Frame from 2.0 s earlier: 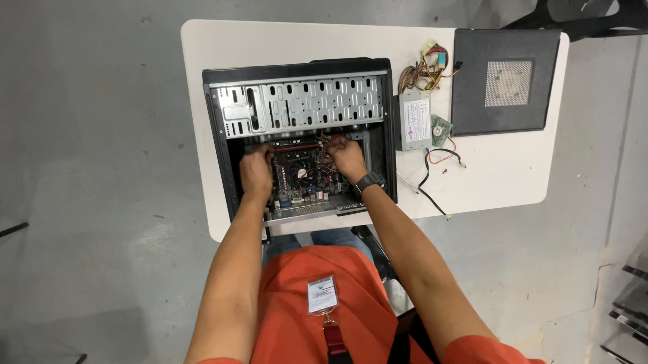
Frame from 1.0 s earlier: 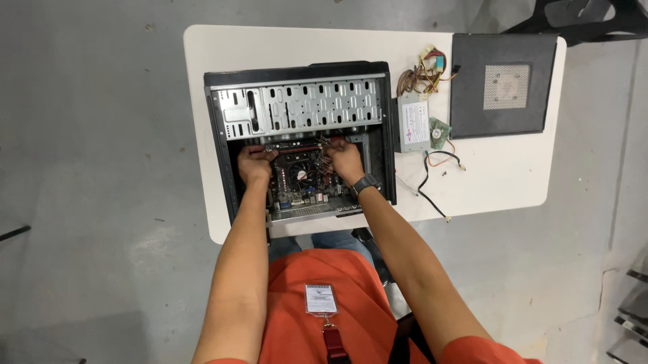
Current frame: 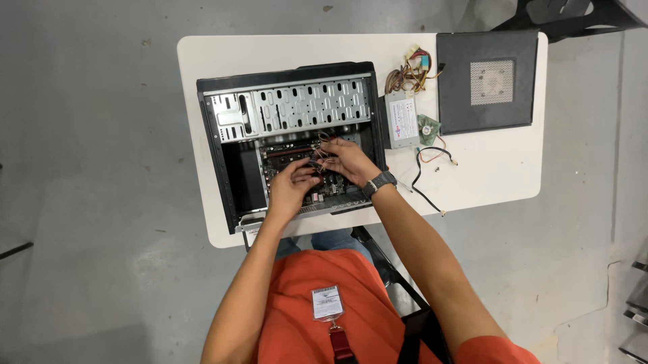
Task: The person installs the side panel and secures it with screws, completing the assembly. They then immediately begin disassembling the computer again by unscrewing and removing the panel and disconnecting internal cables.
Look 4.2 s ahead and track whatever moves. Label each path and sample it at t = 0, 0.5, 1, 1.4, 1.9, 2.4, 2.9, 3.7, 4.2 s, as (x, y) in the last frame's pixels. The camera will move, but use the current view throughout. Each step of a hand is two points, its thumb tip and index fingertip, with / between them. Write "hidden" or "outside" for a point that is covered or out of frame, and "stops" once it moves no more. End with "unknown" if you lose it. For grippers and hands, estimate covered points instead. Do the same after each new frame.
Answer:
bundle of thin multicolored front-panel wires: (320, 157) (315, 159) (310, 164) (309, 164) (308, 161) (307, 163) (306, 163) (296, 163) (300, 161)
left hand: (319, 181)/(308, 158) (305, 169)/(302, 164) (305, 188)/(306, 181) (297, 190)/(279, 175) (295, 179)/(295, 172) (302, 182)/(299, 166) (298, 182)/(281, 153) (282, 179)/(267, 152) (291, 181)/(271, 150)
right hand: (321, 144)/(322, 148) (334, 157)/(333, 135) (309, 190)/(308, 183) (313, 186)/(310, 183) (315, 173)/(314, 170) (307, 179)/(304, 173) (308, 177)/(306, 174) (307, 179)/(304, 175) (298, 179)/(299, 163)

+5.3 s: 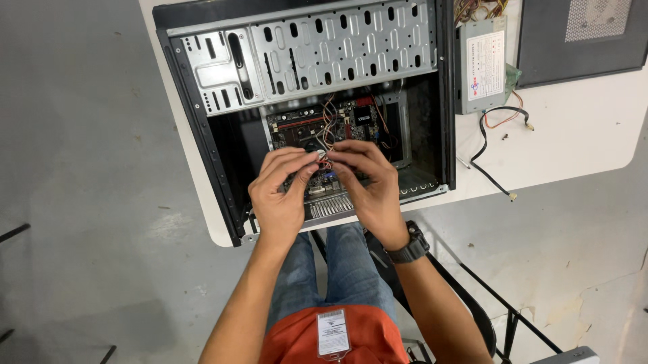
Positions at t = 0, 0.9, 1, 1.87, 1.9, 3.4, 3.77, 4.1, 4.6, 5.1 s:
left hand: (320, 163)/(316, 153) (314, 167)/(336, 154) (327, 175)/(345, 157) (324, 170)/(329, 147) (323, 170)/(326, 144) (326, 182)/(328, 188) (323, 172)/(322, 164) (316, 171)/(322, 167) (335, 167)/(338, 167) (338, 169)/(343, 171)
right hand: (336, 163)/(329, 152) (325, 192)/(324, 191) (321, 200)/(316, 200) (343, 177)/(344, 173) (343, 177)/(344, 173) (336, 163)/(328, 158) (338, 162)/(332, 156) (338, 164)/(327, 155) (324, 175)/(335, 171) (339, 163)/(334, 160)

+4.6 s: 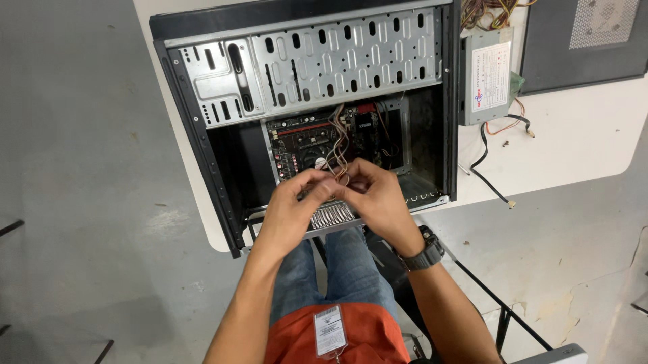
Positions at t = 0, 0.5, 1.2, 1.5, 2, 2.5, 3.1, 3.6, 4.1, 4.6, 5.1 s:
bundle of thin multicolored front-panel wires: (338, 151) (339, 151) (341, 136) (354, 143) (358, 147) (355, 153) (353, 152) (349, 152) (353, 151) (347, 154) (346, 150)
left hand: (336, 182)/(339, 180) (339, 183)/(343, 185) (294, 179)/(286, 159) (359, 210)/(354, 190) (365, 210)/(363, 205) (353, 199)/(355, 194) (351, 202)/(348, 200) (345, 203)/(344, 199) (342, 200)/(340, 196) (339, 202)/(335, 200) (327, 195)/(328, 190)
right hand: (324, 188)/(335, 184) (340, 178)/(334, 173) (395, 160)/(384, 162) (387, 161)/(379, 161) (382, 163)/(374, 165) (365, 194)/(363, 182) (355, 195)/(358, 182) (345, 198)/(353, 184) (349, 195)/(355, 187) (337, 204)/(346, 195) (384, 173)/(388, 159)

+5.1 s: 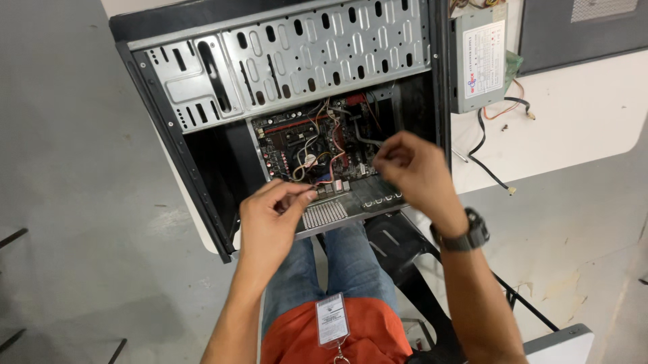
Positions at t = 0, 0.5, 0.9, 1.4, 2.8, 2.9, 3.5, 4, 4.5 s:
bundle of thin multicolored front-panel wires: (331, 147) (324, 145) (326, 142) (324, 144) (334, 141) (333, 141) (330, 140) (317, 142) (319, 137)
left hand: (313, 196)/(314, 191) (296, 190)/(295, 188) (294, 189)/(295, 187) (295, 190)/(295, 187) (324, 174)/(331, 175) (325, 173)/(331, 172) (309, 170)/(317, 169) (283, 170)/(285, 166) (307, 178)/(298, 156)
right hand: (373, 169)/(377, 154) (390, 122)/(387, 120) (387, 121)/(386, 121) (385, 124)/(383, 123) (335, 175)/(352, 139) (355, 160)/(370, 133) (357, 150)/(363, 148) (366, 147)/(364, 145) (349, 166)/(348, 162)

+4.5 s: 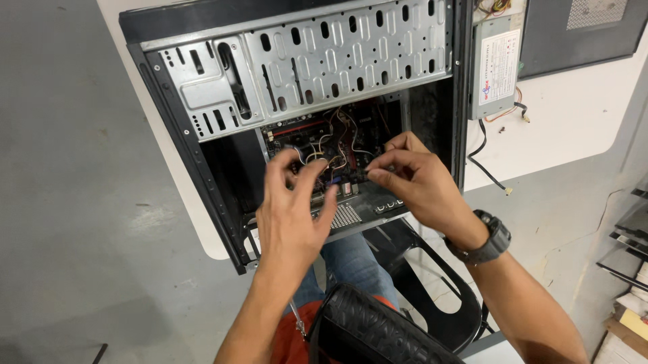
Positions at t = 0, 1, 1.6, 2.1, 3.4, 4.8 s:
bundle of thin multicolored front-panel wires: (342, 145) (363, 142) (369, 139) (366, 143) (367, 147) (359, 150)
left hand: (333, 188)/(323, 165) (388, 186)/(388, 181) (399, 183)/(404, 177) (394, 196)/(397, 190) (393, 207)/(395, 200) (380, 195)/(382, 194)
right hand: (371, 174)/(369, 169) (403, 185)/(396, 185) (408, 187)/(407, 189) (405, 194)/(396, 188) (402, 206)/(397, 198) (393, 195)/(389, 190)

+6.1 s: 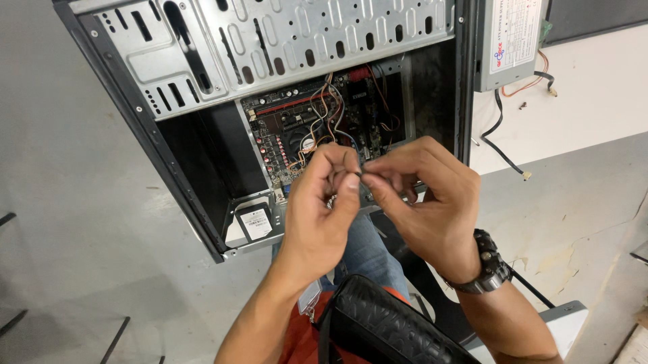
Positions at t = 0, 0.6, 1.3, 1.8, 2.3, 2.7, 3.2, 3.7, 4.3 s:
bundle of thin multicolored front-panel wires: (332, 126) (337, 124) (337, 133) (341, 136) (334, 137) (332, 136) (331, 130) stops
left hand: (355, 177)/(358, 175) (361, 177)/(361, 172) (344, 212)/(353, 218) (354, 203)/(350, 198) (332, 192)/(334, 194) (329, 191)/(330, 194) (335, 182)/(338, 172) (329, 175)/(333, 167) (335, 177)/(337, 174)
right hand: (363, 172)/(369, 170) (369, 166)/(366, 172) (352, 204)/(356, 208) (352, 205)/(354, 195) (342, 198)/(344, 192) (338, 194)/(343, 190) (352, 179)/(346, 180) (337, 168)/(338, 166) (344, 179)/(348, 176)

